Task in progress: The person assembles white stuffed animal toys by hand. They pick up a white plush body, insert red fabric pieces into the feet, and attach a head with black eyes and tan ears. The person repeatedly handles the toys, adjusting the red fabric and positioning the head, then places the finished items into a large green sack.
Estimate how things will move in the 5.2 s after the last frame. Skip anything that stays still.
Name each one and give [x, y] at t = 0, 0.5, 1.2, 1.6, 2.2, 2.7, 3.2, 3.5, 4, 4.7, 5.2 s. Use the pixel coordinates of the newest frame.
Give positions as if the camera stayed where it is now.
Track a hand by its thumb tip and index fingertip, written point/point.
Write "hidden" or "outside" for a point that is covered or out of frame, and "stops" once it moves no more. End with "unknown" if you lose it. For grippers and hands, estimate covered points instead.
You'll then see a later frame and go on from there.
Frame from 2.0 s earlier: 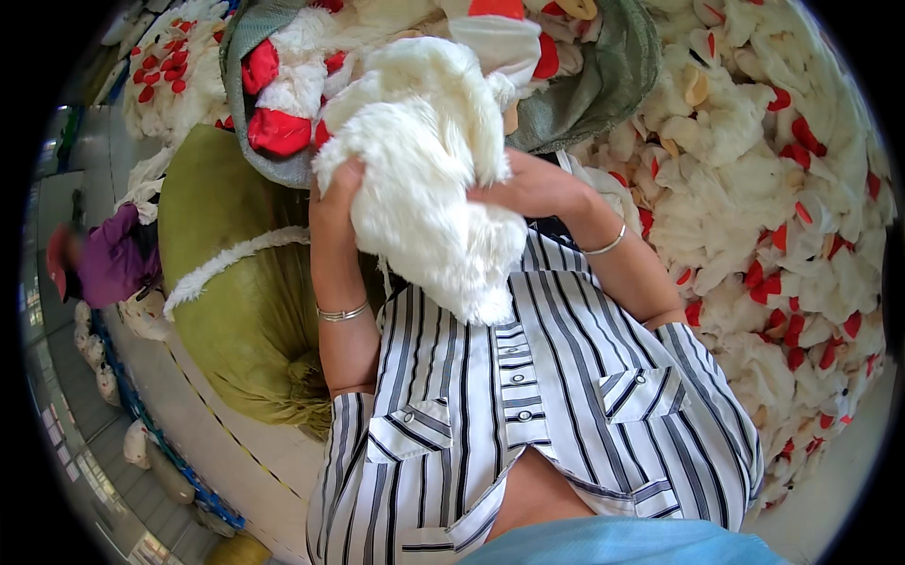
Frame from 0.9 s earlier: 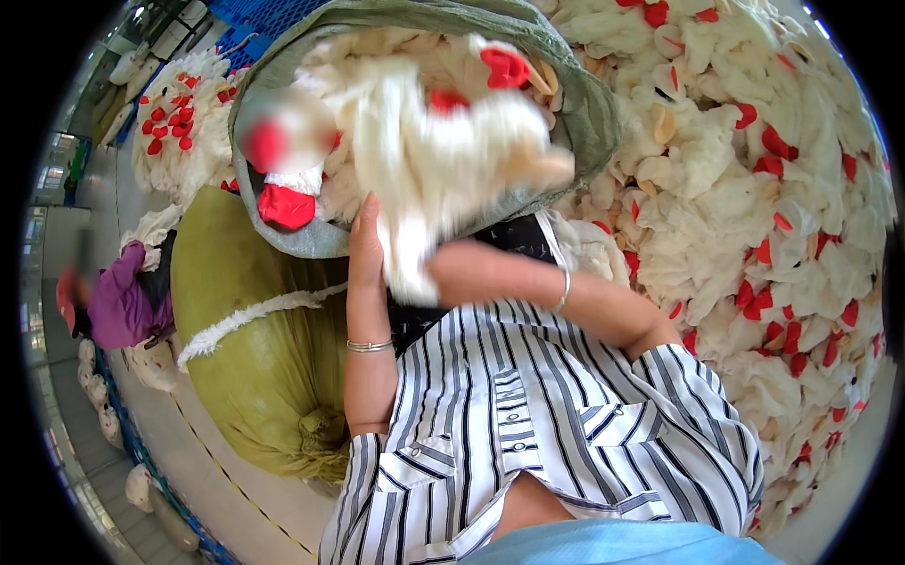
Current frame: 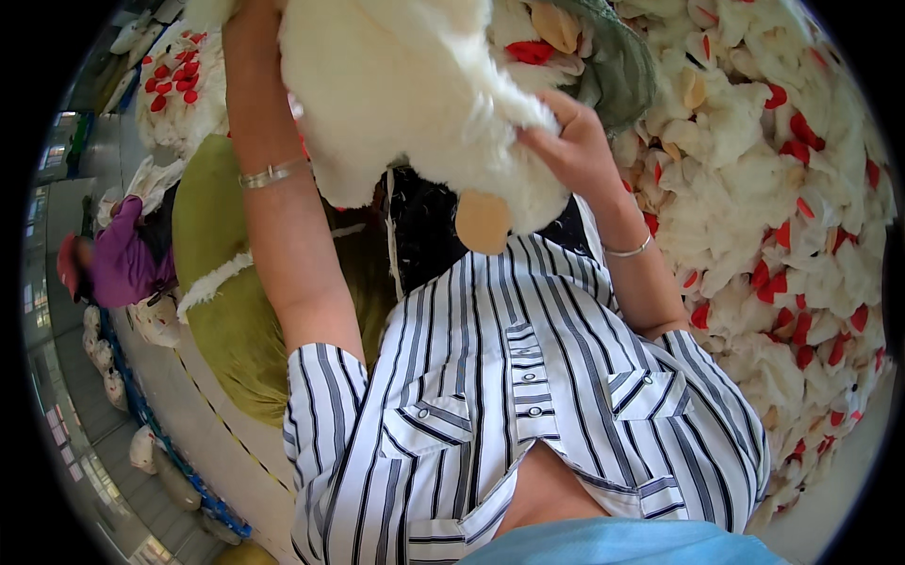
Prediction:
white plush lamb skin with red feet: [410, 99] [419, 102] [418, 121] [456, 186] [450, 177] [471, 165] [470, 129] [462, 174] [470, 144] [457, 161] [468, 168]
left hand: [262, 7]/outside [464, 192]/[446, 165] [314, 235]/[303, 220] [329, 232]/[323, 224] [320, 181]/[321, 171] [434, 188]/[433, 169] [396, 151]/[423, 175] [431, 170]/[441, 181] [407, 120]/[432, 122] [374, 137]/[399, 126] [431, 165]/[443, 146]
right hand: [511, 132]/[509, 116] [528, 164]/[530, 149] [598, 96]/[583, 91] [553, 151]/[527, 99] [518, 133]/[507, 148] [517, 65]/[493, 70] [436, 198]/[435, 177] [482, 135]/[490, 137] [437, 214]/[459, 192] [488, 162]/[480, 164] [482, 176]/[472, 204]

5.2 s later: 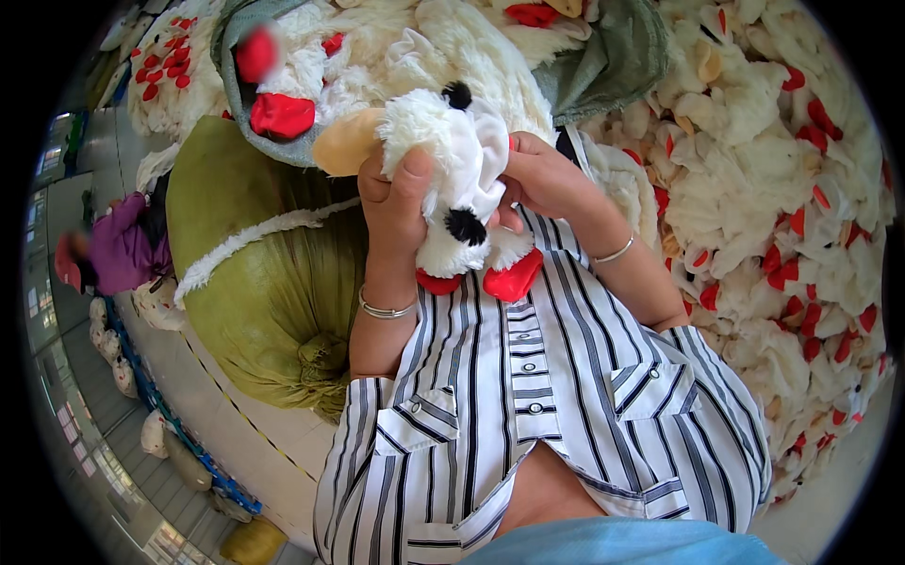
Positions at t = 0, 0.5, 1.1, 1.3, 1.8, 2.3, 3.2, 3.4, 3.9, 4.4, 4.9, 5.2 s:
white plush lamb skin with red feet: [460, 148] [434, 65] [466, 92] [465, 90] [465, 99] [472, 100] [463, 93] [470, 100] [473, 104] [469, 114] [465, 100] [408, 100]
left hand: [416, 149]/[430, 125] outside [422, 53]/[417, 38] [424, 43]/[421, 28] [448, 59]/[453, 42] [448, 72]/[458, 56] [468, 75]/[469, 72] [458, 74]/[456, 67] [431, 76]/[433, 54] [421, 89]/[399, 57] [368, 179]/[367, 161] [303, 133]/[318, 98]
right hand: [477, 156]/[467, 186] outside [500, 28]/[503, 11] [499, 28]/[503, 12] [491, 65]/[496, 44] [509, 58]/[543, 64] [493, 67]/[501, 67] [491, 72]/[487, 69] [524, 56]/[516, 23] [521, 63]/[506, 28] [634, 5]/[627, 15] [438, 148]/[448, 133]

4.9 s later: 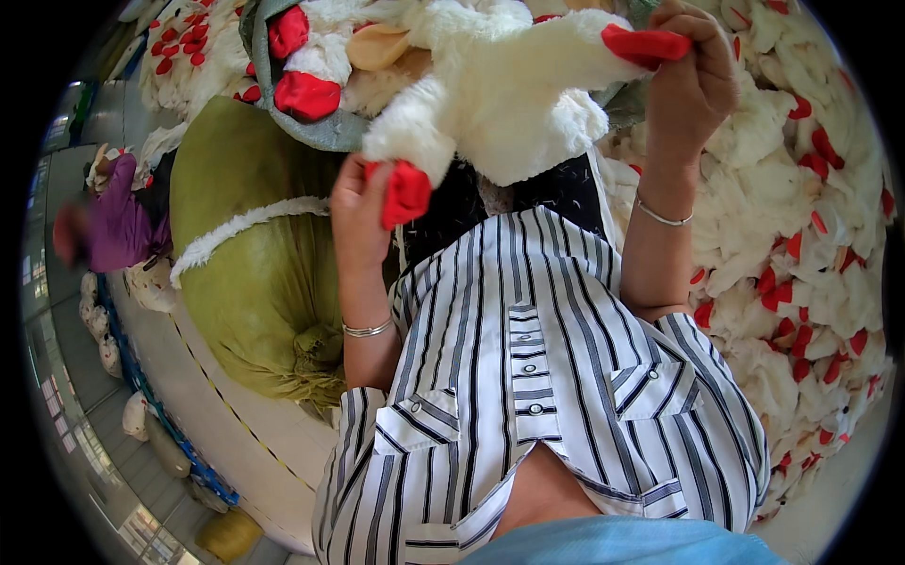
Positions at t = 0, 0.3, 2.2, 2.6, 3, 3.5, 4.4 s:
white plush lamb skin with red feet: [495, 99] [444, 93] hidden [457, 83] [456, 69] [459, 90] hidden
left hand: [386, 169]/[386, 152] [334, 113]/[350, 82] outside [403, 126]/[394, 112] [390, 121]/[398, 110] [375, 144]/[385, 144] [400, 120]/[412, 121]
right hand: [662, 27]/[656, 36] [470, 141]/[481, 128] unknown

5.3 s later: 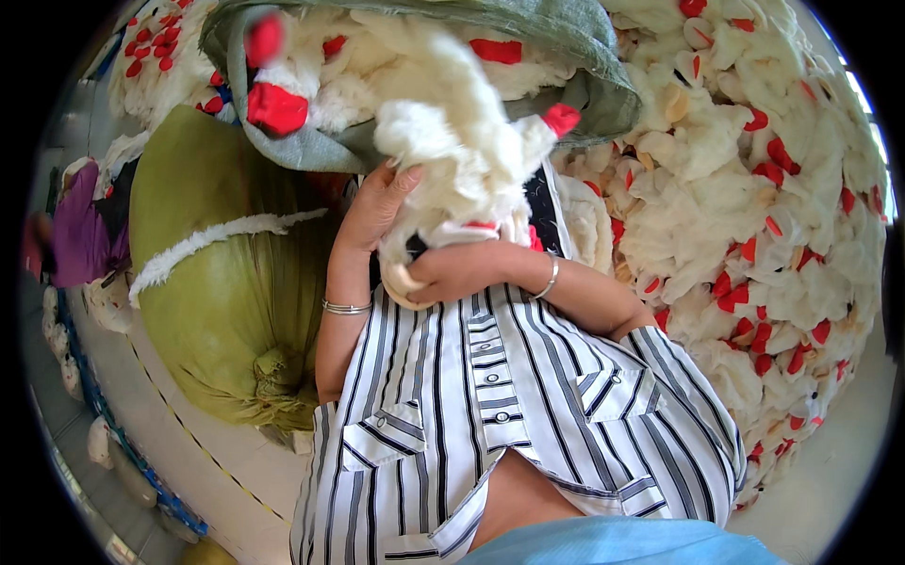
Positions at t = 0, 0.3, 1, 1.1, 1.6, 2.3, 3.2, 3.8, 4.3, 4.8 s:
white plush lamb skin with red feet: [460, 155] [470, 182] [443, 160] [427, 158] [419, 182] [431, 200] [426, 178] [410, 177] [410, 177] [403, 181]
left hand: [405, 165]/[418, 158] [419, 186]/[417, 133] [283, 171]/[296, 156] [229, 183]/[244, 160] [265, 189]/[282, 181] [396, 164]/[372, 126] [377, 131]/[401, 142] [362, 128]/[394, 135] [330, 130]/[359, 125] [337, 140]/[363, 129]
right hand: [417, 295]/[426, 286] [483, 121]/[478, 115] [596, 52]/[585, 34] [647, 36]/[634, 20] [566, 56]/[544, 42] [459, 95]/[426, 84] [414, 177]/[422, 166] [389, 214]/[421, 186] [473, 132]/[487, 158] [436, 186]/[429, 165]

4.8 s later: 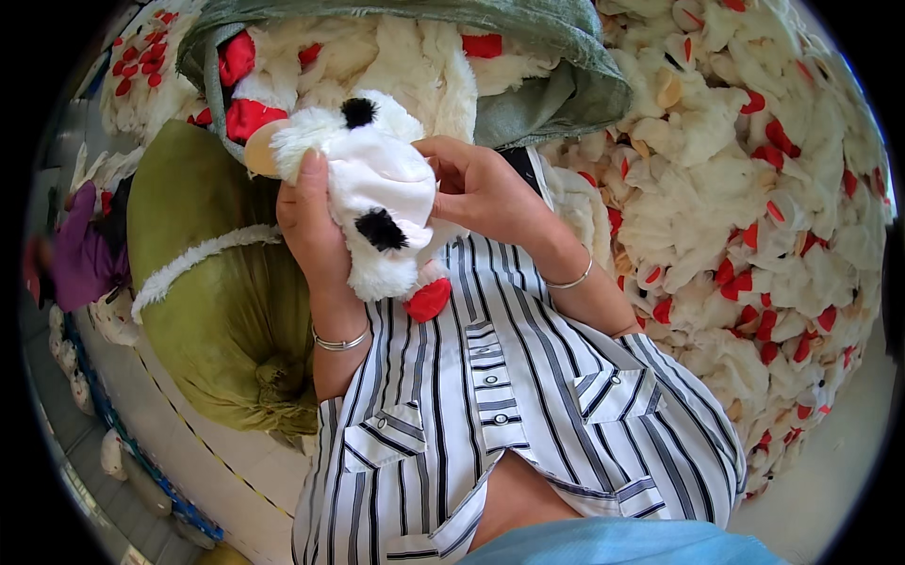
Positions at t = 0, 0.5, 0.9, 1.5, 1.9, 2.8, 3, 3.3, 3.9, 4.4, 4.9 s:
white plush lamb skin with red feet: [382, 191] [418, 156] [437, 202] [415, 144] [416, 149] [405, 150] [414, 155] [403, 149] [397, 145] stops
left hand: [309, 157]/[337, 142] [327, 105]/[346, 97] [376, 149]/[422, 139] [355, 172]/[351, 148] [352, 213]/[349, 197] [189, 240]/[196, 230] [169, 248]/[179, 235] [173, 238]/[183, 220] [354, 184]/[356, 157] [374, 196]/[366, 190] [386, 191]/[383, 171]
right hand: [415, 194]/[408, 172] [504, 90]/[473, 145] outside [381, 200]/[355, 136] [438, 179]/[425, 142] [641, 97]/[628, 83] [665, 83]/[650, 67] [660, 64]/[653, 49] [417, 175]/[419, 168] [411, 192]/[415, 180] [422, 183]/[412, 171]

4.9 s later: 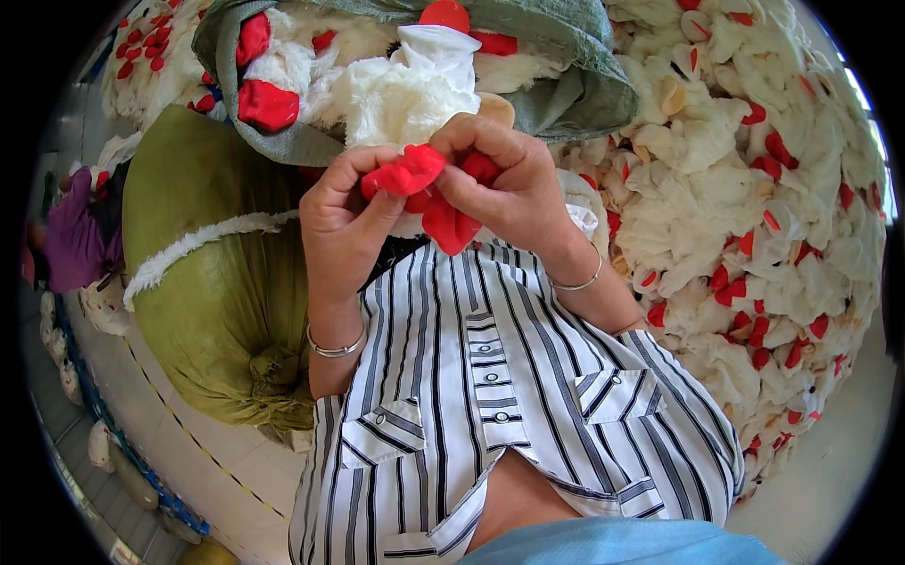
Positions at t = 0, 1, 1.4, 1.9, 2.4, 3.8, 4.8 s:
white plush lamb skin with red feet: [417, 127] [418, 148] [425, 154] [418, 189] [409, 166] [420, 159] hidden
left hand: [404, 179]/[402, 159] [367, 189]/[351, 190] [190, 223]/[192, 200] [118, 259]/[120, 228] [132, 236]/[135, 211] [355, 145]/[361, 134] [310, 88]/[291, 53]
right hand: [442, 173]/[432, 161] [460, 167]/[474, 163] [611, 76]/[600, 84] [642, 170]/[627, 123] [640, 74]/[624, 79] [452, 147]/[462, 166] [793, 118]/[785, 87]

